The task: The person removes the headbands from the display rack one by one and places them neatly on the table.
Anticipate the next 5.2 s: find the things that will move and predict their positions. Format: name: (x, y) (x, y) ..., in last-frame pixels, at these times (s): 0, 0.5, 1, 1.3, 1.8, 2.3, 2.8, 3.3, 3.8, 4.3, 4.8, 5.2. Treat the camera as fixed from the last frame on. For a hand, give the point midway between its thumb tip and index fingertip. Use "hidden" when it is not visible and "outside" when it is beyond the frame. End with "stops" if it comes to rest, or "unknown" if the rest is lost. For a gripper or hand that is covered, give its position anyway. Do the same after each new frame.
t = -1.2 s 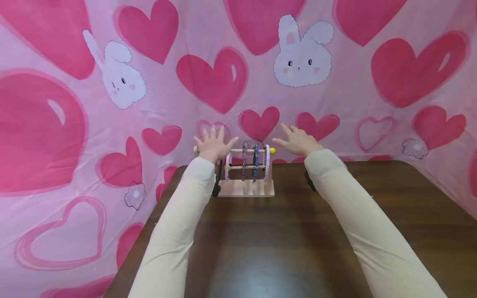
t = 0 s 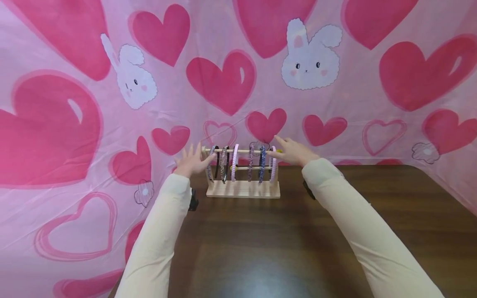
light pink headband: (274, 165) (274, 165) (274, 165) (274, 165) (274, 165) (274, 165) (274, 163) (276, 163) (278, 157) (280, 154) (289, 152) (300, 152)
left hand: (205, 148) (203, 155) (204, 166) (205, 171) (207, 181) (208, 189) stops

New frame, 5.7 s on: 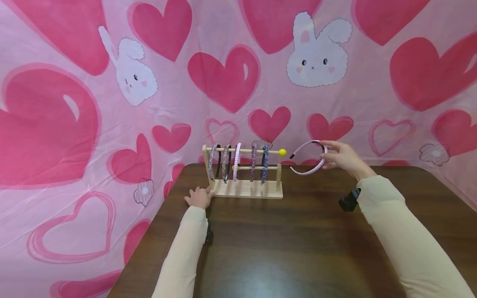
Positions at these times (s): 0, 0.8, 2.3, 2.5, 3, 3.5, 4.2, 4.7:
light pink headband: (310, 157) (314, 171) (305, 184) (305, 184) (306, 186) (302, 187) stops
right hand: (322, 149) (326, 168) (313, 194) (312, 196) (312, 197) (317, 184) (308, 158) (298, 147)

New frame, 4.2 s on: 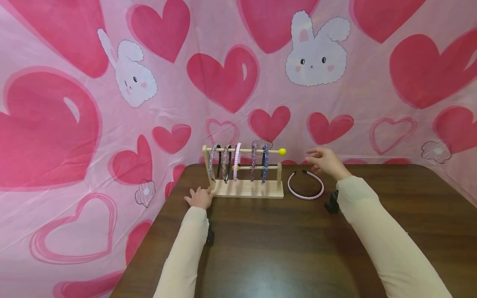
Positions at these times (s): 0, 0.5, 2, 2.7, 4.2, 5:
blue glitter headband: (265, 164) (265, 164) (265, 164) (265, 163) (272, 154) (285, 146)
right hand: (308, 156) (297, 146) (267, 149) (262, 152) (269, 140) (289, 132)

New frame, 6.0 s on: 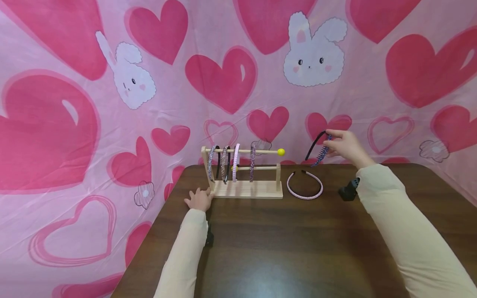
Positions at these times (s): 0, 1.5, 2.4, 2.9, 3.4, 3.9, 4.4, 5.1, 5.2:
blue glitter headband: (319, 149) (346, 177) (346, 185) stops
right hand: (326, 135) (362, 172) (358, 195) (354, 199) (354, 200) (358, 184) (353, 160) (331, 136) (325, 134)

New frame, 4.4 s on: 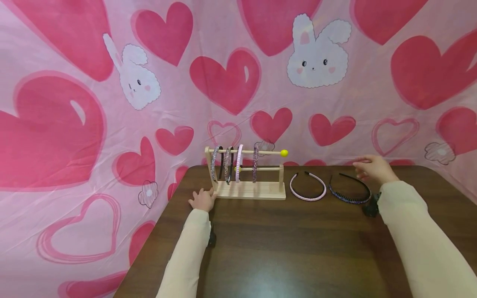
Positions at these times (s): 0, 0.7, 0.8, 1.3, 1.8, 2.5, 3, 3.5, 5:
purple glitter headband: (255, 165) (255, 165) (255, 165) (255, 165) (255, 165) (255, 165) (255, 165) (255, 163) (262, 155)
right hand: (357, 162) (334, 137) (329, 135) (304, 132) (283, 134) (265, 140) (256, 146) (253, 151) (263, 145)

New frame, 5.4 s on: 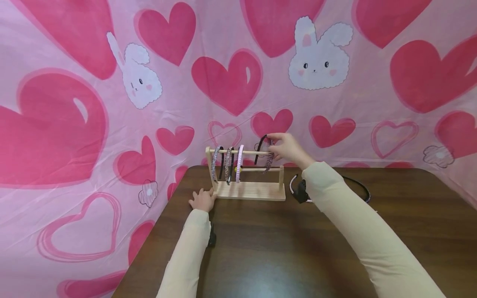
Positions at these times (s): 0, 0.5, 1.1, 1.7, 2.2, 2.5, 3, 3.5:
purple glitter headband: (265, 153) (278, 148) (294, 146) (315, 145) (334, 145) (346, 146) (368, 151) (383, 158)
right hand: (268, 141) (283, 136) (301, 134) (324, 132) (347, 133) (362, 134) (388, 141) (404, 152)

